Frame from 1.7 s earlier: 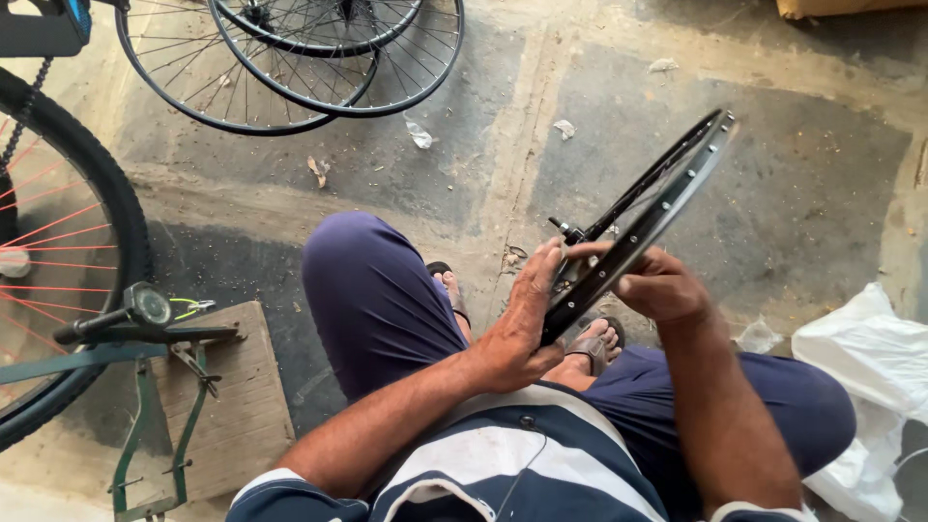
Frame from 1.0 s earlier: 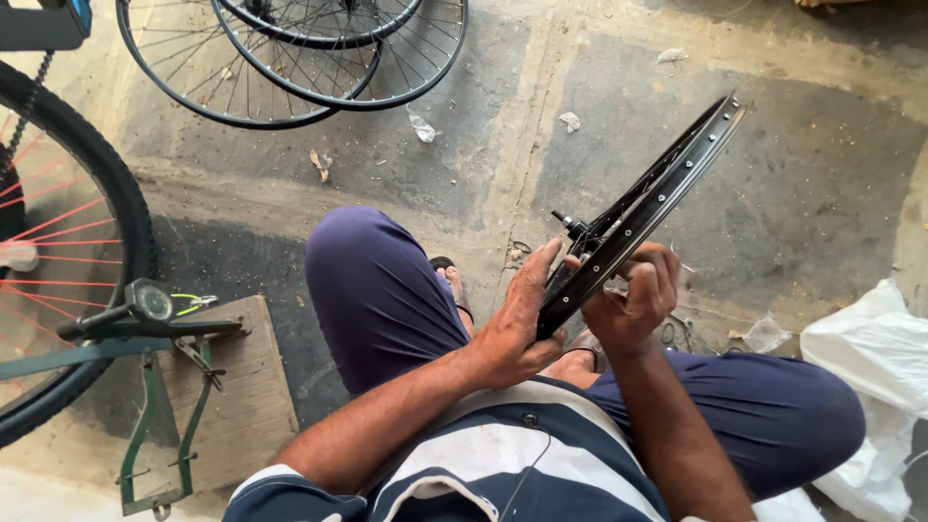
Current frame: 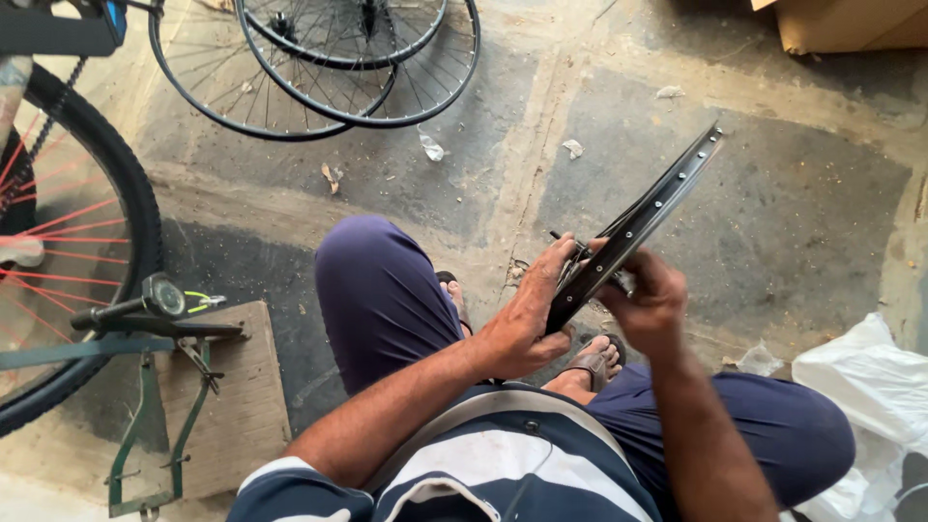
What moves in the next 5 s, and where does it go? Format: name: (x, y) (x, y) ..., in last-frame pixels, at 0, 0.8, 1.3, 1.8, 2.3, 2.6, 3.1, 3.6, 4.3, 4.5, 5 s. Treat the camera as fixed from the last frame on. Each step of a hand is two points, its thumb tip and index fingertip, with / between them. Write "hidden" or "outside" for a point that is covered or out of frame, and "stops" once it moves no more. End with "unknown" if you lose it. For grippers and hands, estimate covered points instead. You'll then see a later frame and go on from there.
black spoked bicycle wheel rim: (626, 238) (642, 245) (639, 242) (650, 245) (652, 246) (654, 248) (647, 244) (643, 240) stops
small metal spoke wrench: (624, 281) (631, 301) (632, 302) (633, 303) (634, 304) (634, 299) (633, 291) (620, 300) (623, 289) (624, 286) (636, 294)
left hand: (565, 333)/(567, 245) (590, 343)/(577, 251) (570, 342)/(566, 250) (587, 344)/(577, 254) (583, 346)/(579, 255) (577, 353)/(584, 263) (586, 346)/(573, 256) (568, 339)/(568, 251) stops
right hand: (597, 273)/(609, 256) (610, 269)/(629, 261) (586, 298)/(580, 260) (610, 305)/(621, 286) (592, 277)/(624, 271) (599, 281)/(597, 255) (601, 302)/(599, 274) (592, 271)/(623, 279) (611, 289)/(596, 252) (598, 297)/(599, 255) (608, 285)/(614, 270)

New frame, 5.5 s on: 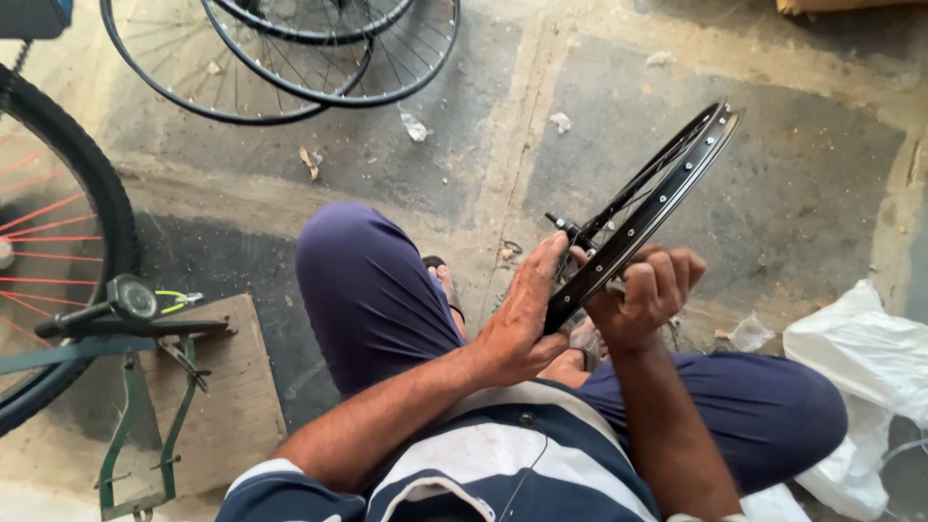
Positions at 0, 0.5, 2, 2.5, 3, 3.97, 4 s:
black spoked bicycle wheel rim: (637, 220) (630, 218) (629, 215) (606, 223) (625, 226) (639, 221) (636, 222)
left hand: (565, 331)/(558, 239) (555, 328)/(551, 236) (586, 329)/(565, 228) (560, 325)/(545, 221) (573, 330)/(572, 239) (590, 337)/(570, 233) (588, 336)/(568, 232)
right hand: (577, 251)/(624, 269) (592, 272)/(591, 238) (571, 272)/(597, 268) (564, 280)/(561, 247) (567, 261)/(577, 236) (579, 264)/(608, 279) (577, 266)/(605, 278)

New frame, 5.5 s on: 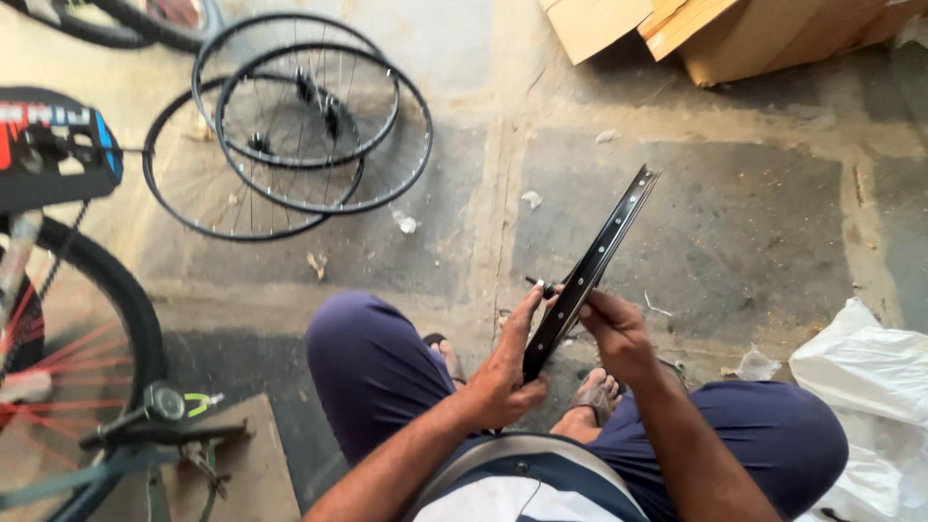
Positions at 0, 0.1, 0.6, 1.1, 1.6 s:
black spoked bicycle wheel rim: (586, 278) (584, 277) (587, 274) (604, 271) (610, 275)
left hand: (540, 378)/(532, 291) (535, 374)/(530, 285) (564, 369)/(533, 278) (565, 369)/(547, 279) (563, 377)/(555, 285)
right hand: (578, 309)/(563, 291) (576, 305)/(558, 284) (562, 318)/(578, 305) (574, 316)/(576, 286) (565, 297)/(574, 274)

